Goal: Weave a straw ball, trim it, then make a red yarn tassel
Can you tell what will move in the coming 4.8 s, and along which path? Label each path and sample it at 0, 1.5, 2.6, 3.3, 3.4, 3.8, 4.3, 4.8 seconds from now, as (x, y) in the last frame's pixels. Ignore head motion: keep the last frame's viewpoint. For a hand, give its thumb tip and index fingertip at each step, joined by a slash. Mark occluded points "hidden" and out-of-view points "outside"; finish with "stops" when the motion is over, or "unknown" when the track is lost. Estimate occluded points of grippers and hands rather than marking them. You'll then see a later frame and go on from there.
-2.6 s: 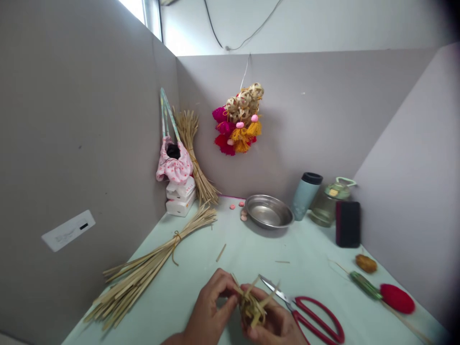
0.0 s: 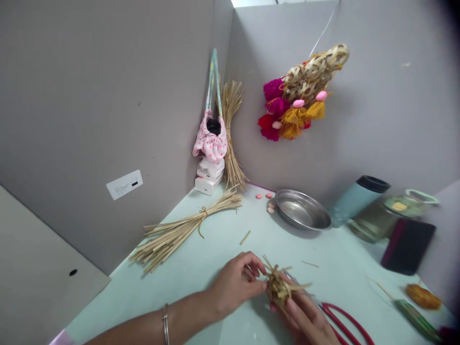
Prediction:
small woven straw ball: (278, 287) (282, 292) (282, 289) (282, 291) (280, 290) (280, 292) (281, 287) (286, 295)
left hand: (270, 291)/(264, 276) (265, 295)/(269, 302) (273, 300)/(274, 293) (273, 300)/(278, 295) (271, 299)/(275, 298) (271, 298)/(275, 294) (265, 289)/(272, 289) (272, 299)/(278, 296)
right hand: (288, 293)/(277, 275) (282, 297)/(279, 303) (290, 287)/(277, 289) (291, 287)/(273, 285) (288, 287)/(273, 284) (289, 286)/(272, 287) (289, 291)/(275, 279) (286, 306)/(282, 282)

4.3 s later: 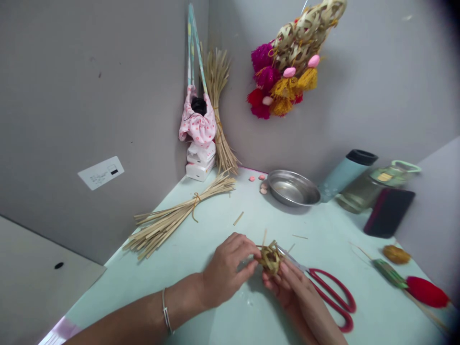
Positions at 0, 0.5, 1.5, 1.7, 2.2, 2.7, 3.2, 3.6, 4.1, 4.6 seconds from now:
small woven straw ball: (270, 259) (275, 265) (272, 268) (274, 266) (279, 264) (282, 264) (277, 260) (271, 259) stops
left hand: (256, 262)/(263, 261) (262, 270)/(267, 267) (258, 266)/(255, 275) (258, 268)/(255, 277) (257, 267)/(254, 275) (257, 266)/(254, 275) (264, 274)/(265, 266) (257, 266)/(261, 263) (253, 266)/(261, 263) (256, 271)/(259, 267)
right hand: (278, 261)/(266, 252) (275, 274)/(272, 255) (269, 279)/(264, 259) (270, 275)/(265, 264) (278, 270)/(269, 258) (285, 265)/(275, 260) (278, 265)/(268, 253) (272, 268)/(264, 254) (271, 269)/(267, 254) (275, 268)/(266, 252)

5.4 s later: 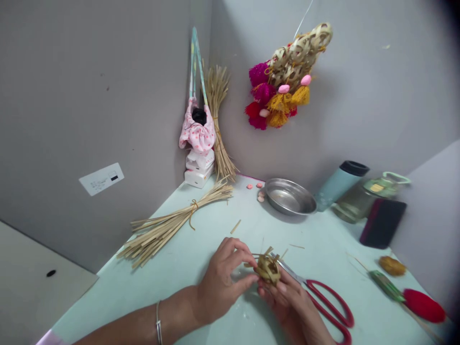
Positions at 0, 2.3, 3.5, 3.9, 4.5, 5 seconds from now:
small woven straw ball: (267, 269) (244, 241) (242, 246) (240, 241) (254, 261) (253, 261)
red-handled scissors: (311, 288) hidden hidden hidden (274, 281) (273, 285)
left hand: (255, 275)/(257, 268) (242, 239)/(238, 233) (243, 243)/(243, 239) (240, 237)/(240, 231) (256, 262)/(259, 251) (257, 263)/(257, 256)

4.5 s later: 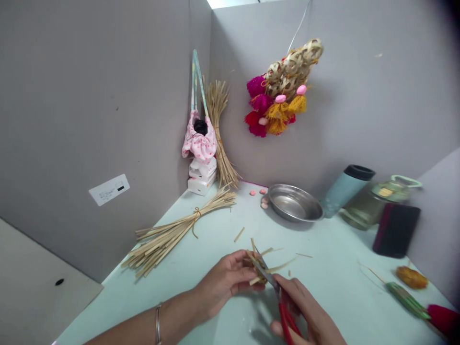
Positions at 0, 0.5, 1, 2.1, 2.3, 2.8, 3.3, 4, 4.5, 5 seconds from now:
small woven straw ball: (257, 271) (256, 271) (248, 256) (253, 270) (249, 259) (249, 259) (266, 292) (267, 290) stops
red-handled scissors: (280, 293) (278, 297) (288, 288) (281, 294) (288, 289) (292, 278) (285, 286) stops
left hand: (259, 271)/(262, 260) (261, 273)/(261, 266) (248, 253)/(250, 250) (257, 266)/(259, 261) (251, 259)/(251, 250) (244, 256)/(251, 241) (270, 283)/(258, 277) (273, 295)/(261, 282) (279, 303)/(263, 286) (279, 300)/(263, 285)
right hand: (275, 317)/(270, 278) (273, 319)/(265, 284) (281, 300)/(278, 271) (285, 304)/(273, 273) (286, 300)/(281, 271) (292, 285)/(291, 269) (275, 291)/(275, 268) (272, 296)/(276, 268) (273, 292)/(279, 269) (274, 291)/(280, 269)

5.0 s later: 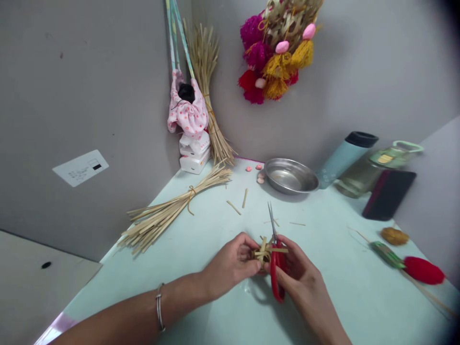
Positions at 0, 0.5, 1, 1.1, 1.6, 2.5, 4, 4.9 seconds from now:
small woven straw ball: (262, 254) (262, 254) (254, 246) (251, 241) (239, 223) (243, 227) (243, 236) (249, 241)
red-handled scissors: (277, 249) (275, 250) (278, 251) (282, 251) (282, 256) (277, 256) (274, 264) (281, 262)
left hand: (273, 265)/(257, 253) (268, 266)/(259, 252) (262, 259)/(252, 234) (262, 255)/(252, 232) (249, 234)/(238, 216) (252, 236)/(244, 220) (255, 244)/(246, 234) (255, 247)/(251, 234)
right hand: (269, 257)/(274, 237) (270, 258)/(274, 237) (271, 254)/(273, 237) (271, 257)/(276, 237) (274, 264)/(277, 242) (280, 265)/(273, 244) (270, 267)/(264, 252) (280, 268)/(269, 247)

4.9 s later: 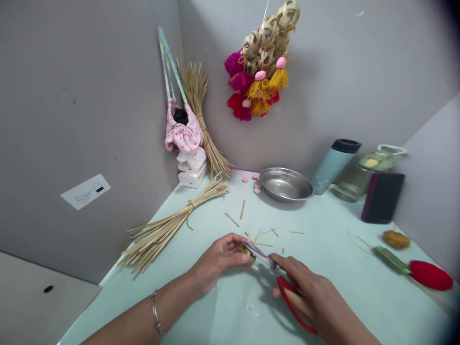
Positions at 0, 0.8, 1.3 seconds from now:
small woven straw ball: (246, 253) (238, 240) (237, 238)
left hand: (252, 259)/(248, 246) (246, 250)/(239, 231) (243, 244)/(244, 230)

